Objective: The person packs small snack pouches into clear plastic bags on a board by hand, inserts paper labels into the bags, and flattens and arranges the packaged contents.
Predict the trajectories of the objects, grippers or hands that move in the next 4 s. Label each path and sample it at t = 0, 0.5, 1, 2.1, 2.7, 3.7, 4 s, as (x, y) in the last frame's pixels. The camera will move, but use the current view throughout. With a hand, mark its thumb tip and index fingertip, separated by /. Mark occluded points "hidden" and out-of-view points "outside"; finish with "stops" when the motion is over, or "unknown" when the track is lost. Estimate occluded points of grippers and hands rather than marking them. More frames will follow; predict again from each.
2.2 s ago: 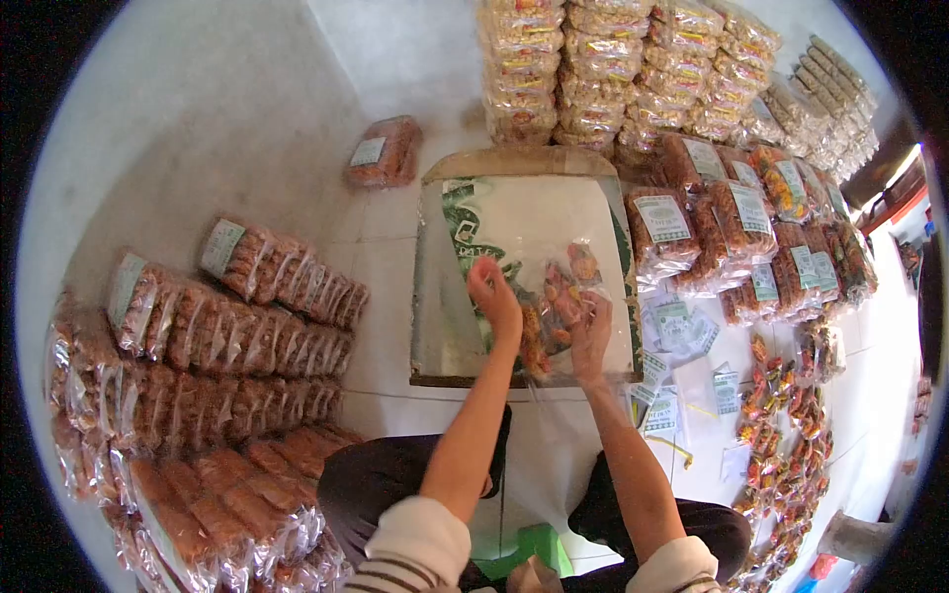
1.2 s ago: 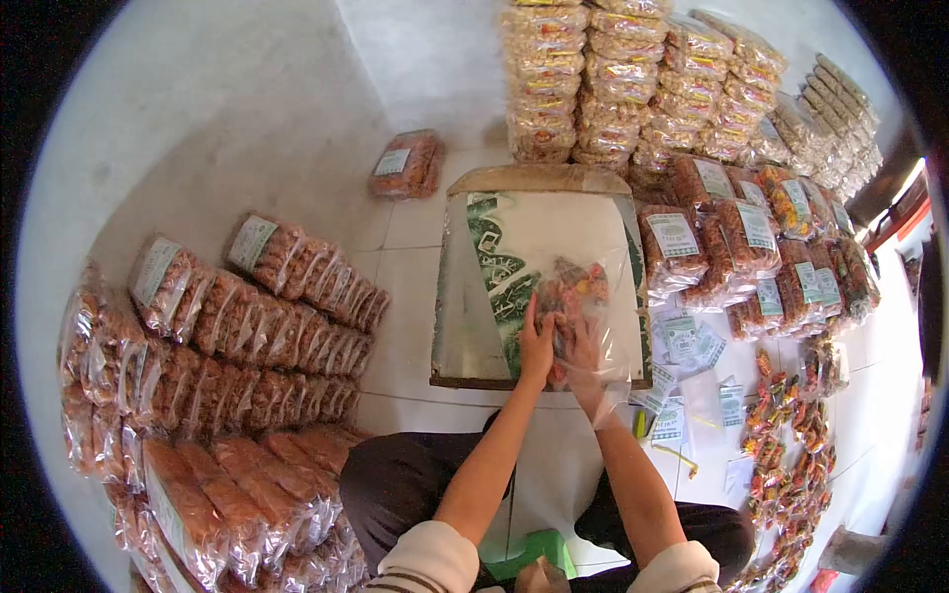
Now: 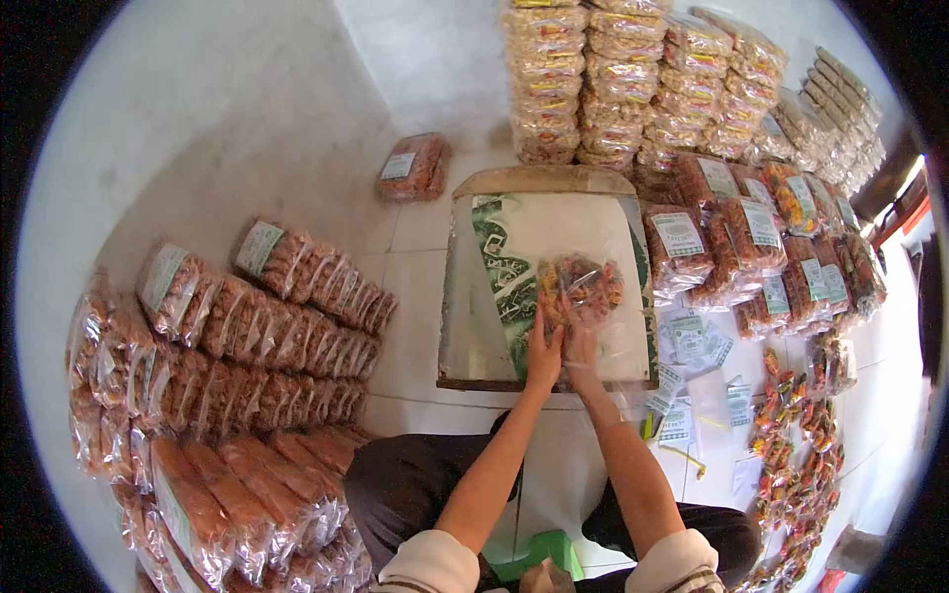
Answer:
clear plastic bag of snack pouches: (584, 311) (589, 310) (595, 307) (605, 311) (612, 304) stops
left hand: (562, 325)/(537, 301) (555, 292)/(524, 272) (592, 264)/(586, 250) unknown
right hand: (556, 326)/(567, 292) (607, 337)/(609, 322) (608, 314)/(615, 296) (623, 302)/(632, 300) (624, 314)/(638, 295) (594, 348)/(603, 328) (580, 321)/(584, 304)

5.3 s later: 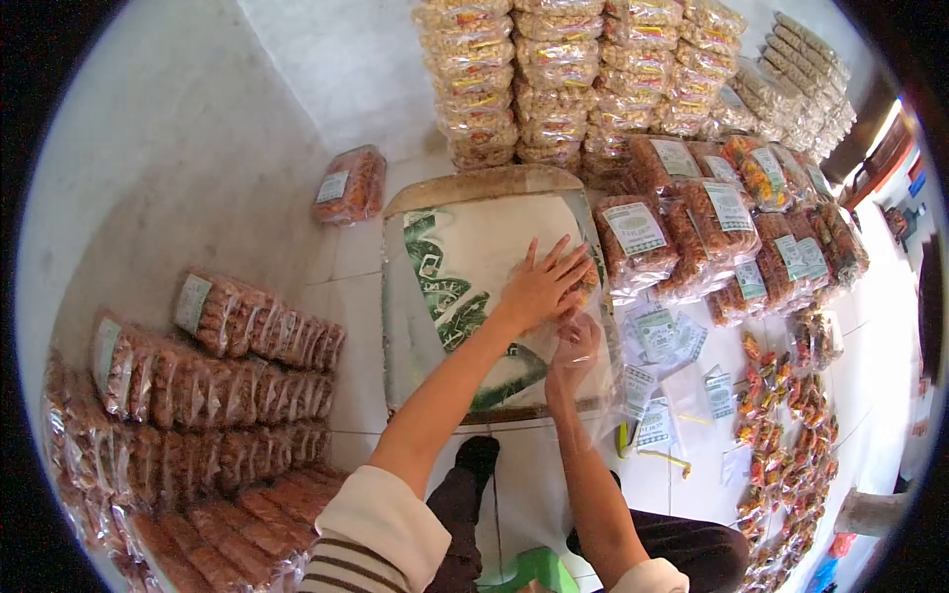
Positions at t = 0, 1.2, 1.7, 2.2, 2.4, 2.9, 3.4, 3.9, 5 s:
clear plastic bag of snack pouches: (564, 311) (560, 312) (558, 307) (551, 308) (557, 311) (558, 308) (550, 308) (540, 314) (561, 306)
left hand: (580, 296)/(593, 260) (575, 287)/(587, 256) (550, 254)/(545, 219) (513, 304)/(493, 290) (512, 307)/(494, 291) (511, 301)/(497, 286) (500, 336)/(481, 326) (501, 369)/(494, 344) (579, 290)/(588, 253)
right hand: (564, 328)/(571, 311) (567, 320)/(584, 299) (559, 333)/(580, 307) (520, 332)/(521, 317) (525, 325)/(531, 316) (534, 312)/(543, 306) (505, 340)/(512, 317) (502, 309)/(513, 310) (582, 305)/(597, 287)

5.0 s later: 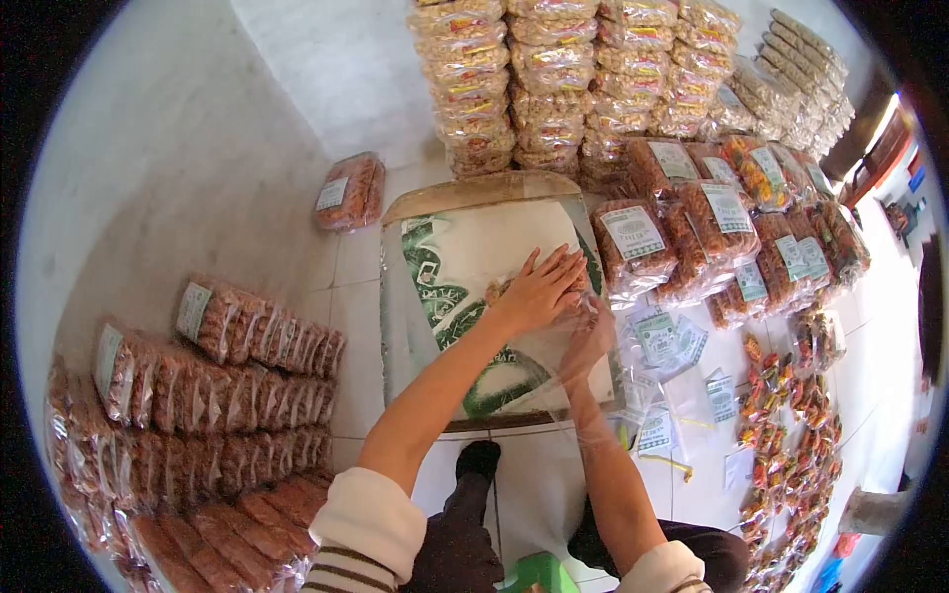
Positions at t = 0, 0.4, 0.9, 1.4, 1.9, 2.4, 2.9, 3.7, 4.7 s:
left hand: (576, 296)/(584, 259) (578, 298)/(584, 264) (580, 306)/(587, 269) (575, 301)/(580, 268) (557, 289)/(567, 264) (485, 311)/(487, 281) (444, 520)/(451, 506) (533, 504)/(532, 497) (754, 514)/(761, 497)
right hand: (580, 310)/(595, 292) (582, 296)/(589, 286) (559, 327)/(572, 302) (550, 317)/(567, 286) (550, 320)/(554, 303) (562, 374)/(560, 362) (666, 453)/(675, 433) outside (747, 536)/(761, 525)

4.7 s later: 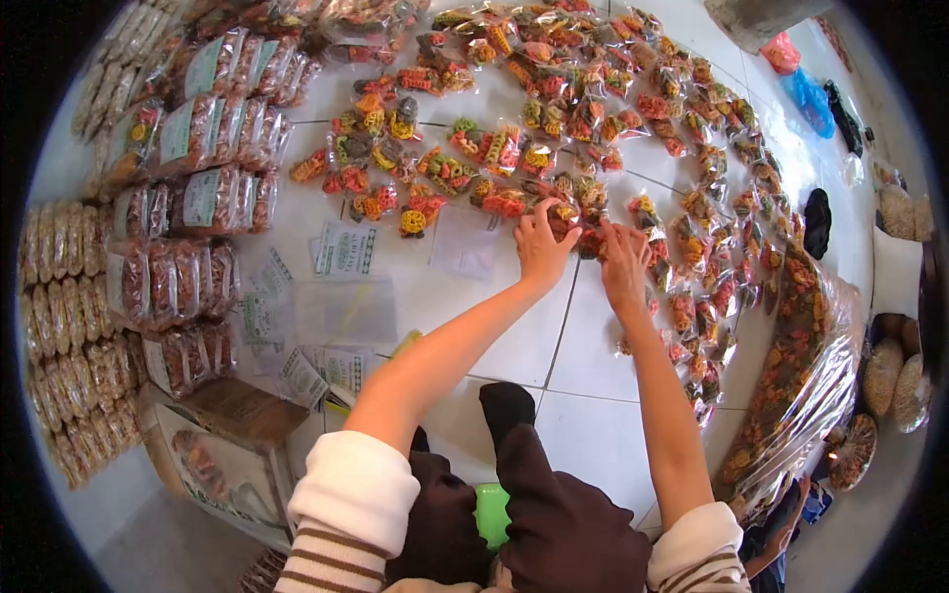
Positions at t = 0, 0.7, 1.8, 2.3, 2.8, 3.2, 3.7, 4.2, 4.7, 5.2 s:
clear plastic bag of snack pouches: (208, 463) (208, 463) (208, 463) (208, 463) (216, 467) (214, 486) (238, 465) (246, 453) (245, 456) (239, 459)
bunch of colorful snack pouches: (578, 227) (317, 481) (201, 591) outside outside (275, 558) (231, 505) (234, 514) (237, 523) (240, 532)
left hand: (572, 234)/(549, 208) (325, 393)/(332, 371) (202, 571)/(194, 542) (236, 549)/(214, 540) (259, 515)/(250, 520) (259, 544)/(256, 547) (244, 547)/(237, 541) (225, 492)/(201, 481) (229, 495)/(203, 483) (227, 483)/(205, 472)
right hand: (610, 254)/(605, 225) (349, 394)/(344, 349) (201, 577)/(182, 530) (212, 568)/(203, 535) (287, 548)/(289, 540) (252, 518)/(258, 516) (238, 491)/(232, 460) (230, 487)/(234, 459) (235, 485)/(234, 464) (271, 509)/(244, 505)

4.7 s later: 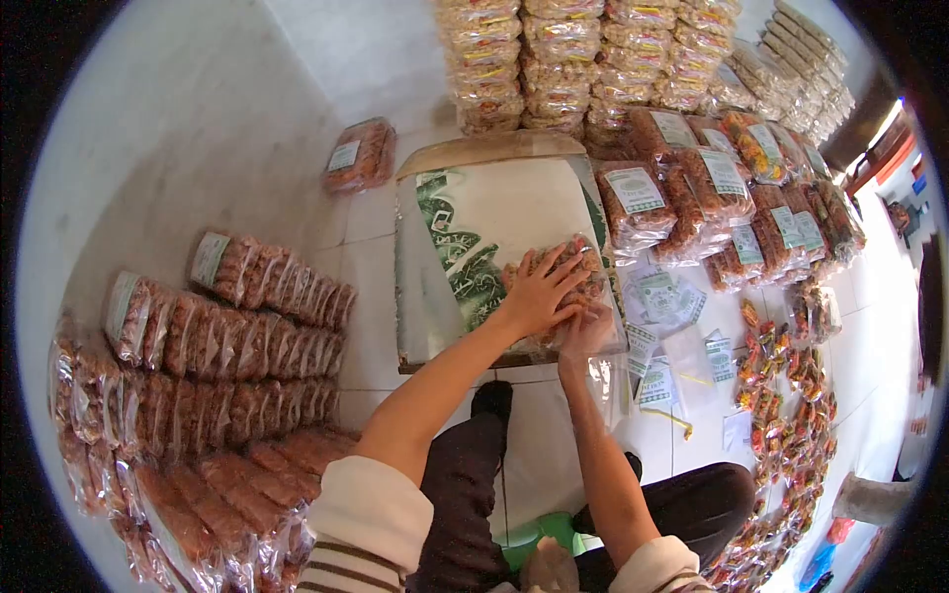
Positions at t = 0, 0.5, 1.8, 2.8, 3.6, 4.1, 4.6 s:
clear plastic bag of snack pouches: (564, 299) (564, 294) (545, 277) stops
bunch of colorful snack pouches: (566, 324) (560, 330) (547, 299) hidden hidden hidden hidden
left hand: (579, 306)/(587, 269) (580, 299)/(585, 266) (534, 349)/(521, 336) (535, 315)/(561, 289) (788, 471)/(798, 456) (742, 484)/(749, 478) (752, 446)/(767, 442)
right hand: (576, 307)/(593, 304) (552, 354)/(560, 323) (534, 317)/(550, 301) (569, 342)/(576, 315) (791, 482)/(796, 468) (721, 519)/(727, 515) (756, 469)/(772, 456)

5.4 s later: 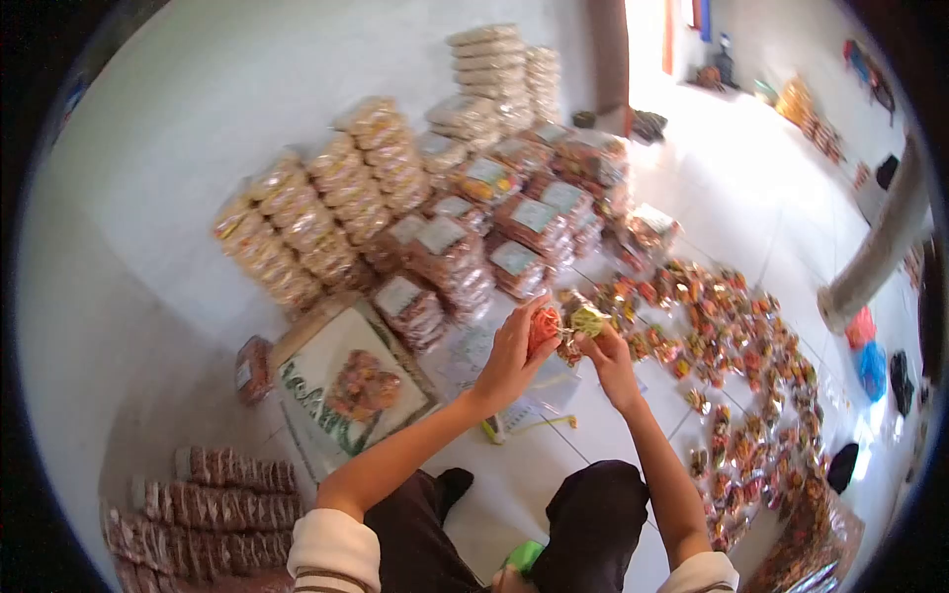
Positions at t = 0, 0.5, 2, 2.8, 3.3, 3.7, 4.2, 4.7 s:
bunch of colorful snack pouches: (565, 326) (361, 376) (340, 387) (326, 395) (333, 409) (370, 408) (438, 464) (425, 454)
left hand: (557, 339)/(547, 299) (376, 365)/(371, 328) (336, 359)/(340, 351) (331, 368)/(333, 352) (346, 379)/(342, 366) (357, 395)/(350, 384) (425, 448)/(411, 443) (407, 437)/(401, 441)
right hand: (578, 338)/(574, 322) (382, 373)/(389, 359) (368, 398)/(370, 358) (362, 412)/(347, 365) (363, 427)/(353, 384) (390, 409)/(406, 381) (451, 459)/(468, 447) (437, 455)/(452, 442)

